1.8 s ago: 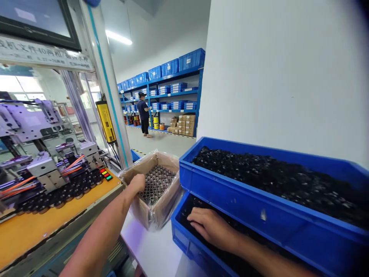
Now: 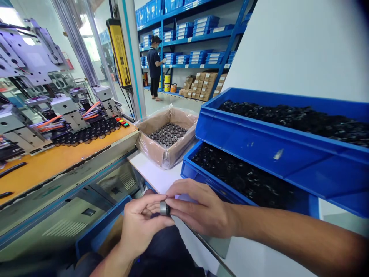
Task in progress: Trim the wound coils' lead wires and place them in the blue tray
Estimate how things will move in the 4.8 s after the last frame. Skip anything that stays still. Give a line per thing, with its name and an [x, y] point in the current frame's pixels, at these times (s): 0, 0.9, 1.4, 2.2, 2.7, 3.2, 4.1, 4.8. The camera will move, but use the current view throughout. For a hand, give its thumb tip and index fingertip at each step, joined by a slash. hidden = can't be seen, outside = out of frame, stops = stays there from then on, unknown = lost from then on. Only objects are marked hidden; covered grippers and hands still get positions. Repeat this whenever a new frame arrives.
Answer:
silver metal stator core: [163, 209] [147, 207] [142, 206] [159, 203] [163, 204] [162, 204] [171, 207] [169, 199]
black plastic end cap: [168, 209] [147, 203] [145, 205] hidden hidden hidden hidden hidden
black plastic end cap: hidden hidden hidden [166, 201] [167, 203] [168, 203] [171, 203] [169, 194]
left hand: [178, 222]/[167, 195] [156, 211]/[149, 203] [156, 219]/[149, 197] [169, 216]/[162, 193] [173, 216]/[167, 195] [175, 219]/[168, 195] [171, 212]/[171, 202] [167, 207]/[164, 186]

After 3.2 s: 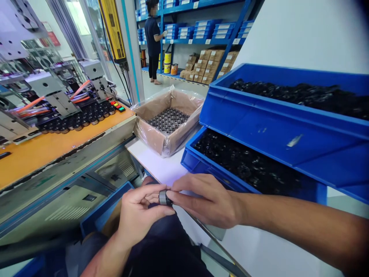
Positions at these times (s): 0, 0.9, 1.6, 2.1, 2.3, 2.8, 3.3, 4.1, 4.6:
cutting pliers with black and green handles: [5, 155] [5, 155] [5, 155] [5, 155] [5, 155] [5, 155] [5, 155] outside outside
silver metal stator core: [163, 198] [172, 202] [171, 192] [160, 183] [90, 147] hidden hidden hidden hidden
black plastic end cap: [169, 198] [172, 197] [170, 187] [160, 180] hidden hidden hidden hidden hidden
left hand: [177, 213]/[168, 187] [172, 206]/[173, 196] [167, 200]/[164, 178] [155, 186]/[154, 178] [97, 150]/[96, 148] [75, 154]/[75, 152] outside outside outside
right hand: [179, 200]/[169, 198] [180, 203]/[171, 198] [179, 196]/[173, 188] [175, 196]/[169, 180] [174, 195]/[167, 175] [171, 194]/[163, 180] [131, 195]/[123, 184] outside outside

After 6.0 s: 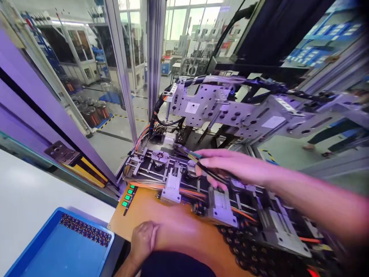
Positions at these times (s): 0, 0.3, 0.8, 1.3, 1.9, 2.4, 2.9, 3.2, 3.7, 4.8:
cutting pliers with black and green handles: [205, 165] [176, 151] [173, 154] [171, 153] [228, 164] [232, 165] [247, 160] [302, 173] [312, 182] outside
left hand: [155, 226]/[158, 231] [156, 223]/[158, 221] [157, 221]/[159, 222] [156, 222]/[158, 223] [158, 222]/[158, 222] [158, 222]/[158, 223] [158, 222]/[158, 223] [161, 221]/[159, 221] [161, 220]/[158, 219] unknown
right hand: [196, 163]/[195, 167] [169, 147]/[171, 154] [162, 155]/[168, 157] [162, 153]/[167, 156] [208, 165]/[220, 167] [211, 167]/[219, 166] [228, 162]/[236, 168] [269, 176]/[282, 179] [275, 184]/[294, 187] [362, 200]/outside

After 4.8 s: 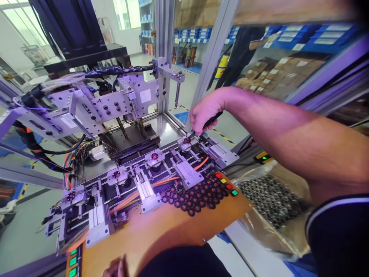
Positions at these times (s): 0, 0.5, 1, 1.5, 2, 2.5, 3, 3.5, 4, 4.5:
cutting pliers with black and green handles: [206, 123] [208, 124] [193, 172] [153, 243] [156, 236] stops
copper-wound coil: [71, 196] [71, 196] [71, 196] [71, 196] [71, 196] [72, 202] [58, 211] outside outside [114, 271]
copper-wound coil: [116, 175] [116, 175] [116, 175] [116, 175] [116, 175] [114, 178] [114, 179] [117, 179] [117, 180] [131, 269]
right hand: [196, 136]/[204, 133] [195, 141]/[202, 134] [207, 188]/[187, 179] [151, 246]/[149, 247] [155, 245]/[151, 243] [117, 189]/[114, 184] [112, 191]/[111, 185] [116, 190]/[114, 185] [113, 192]/[111, 187] outside

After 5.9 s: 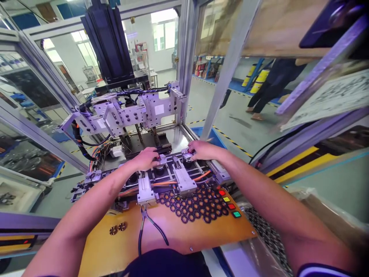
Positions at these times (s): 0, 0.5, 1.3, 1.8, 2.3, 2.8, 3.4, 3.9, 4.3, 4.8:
copper-wound coil: [157, 158] [95, 235] [112, 242] stops
copper-wound coil: [190, 152] [165, 210] [120, 240] stops
unwound stator with black caps: hidden hidden [190, 222] [149, 253] [115, 257] [92, 179] [96, 180] [95, 179] stops
left hand: [159, 163]/[159, 159] [97, 242]/[101, 241] [102, 260]/[97, 251] [137, 265]/[142, 247] [117, 269]/[115, 246] [105, 253]/[97, 244] [108, 250]/[100, 241] [109, 249]/[99, 241] [84, 217]/[81, 204] [102, 185]/[97, 173]
right hand: [184, 153]/[184, 150] [162, 213]/[160, 214] [188, 230]/[185, 224] [158, 255]/[150, 256] [112, 261]/[110, 263] [86, 186]/[87, 182] [91, 185]/[92, 180] unknown

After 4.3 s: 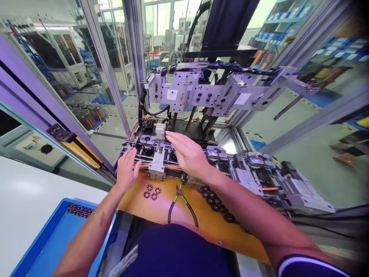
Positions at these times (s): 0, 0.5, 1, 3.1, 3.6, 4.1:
unwound stator with black caps: hidden [224, 206] [222, 206] [181, 143] [192, 141] hidden
left hand: [141, 164]/[139, 153] [157, 146]/[153, 135] [177, 196]/[183, 184] [147, 192]/[144, 185] [170, 169]/[170, 156] [187, 153]/[185, 141]
right hand: [176, 148]/[163, 139] [247, 228]/[240, 217] [220, 211]/[213, 209] [186, 147]/[181, 148] [230, 168]/[215, 155] [259, 231]/[249, 221]

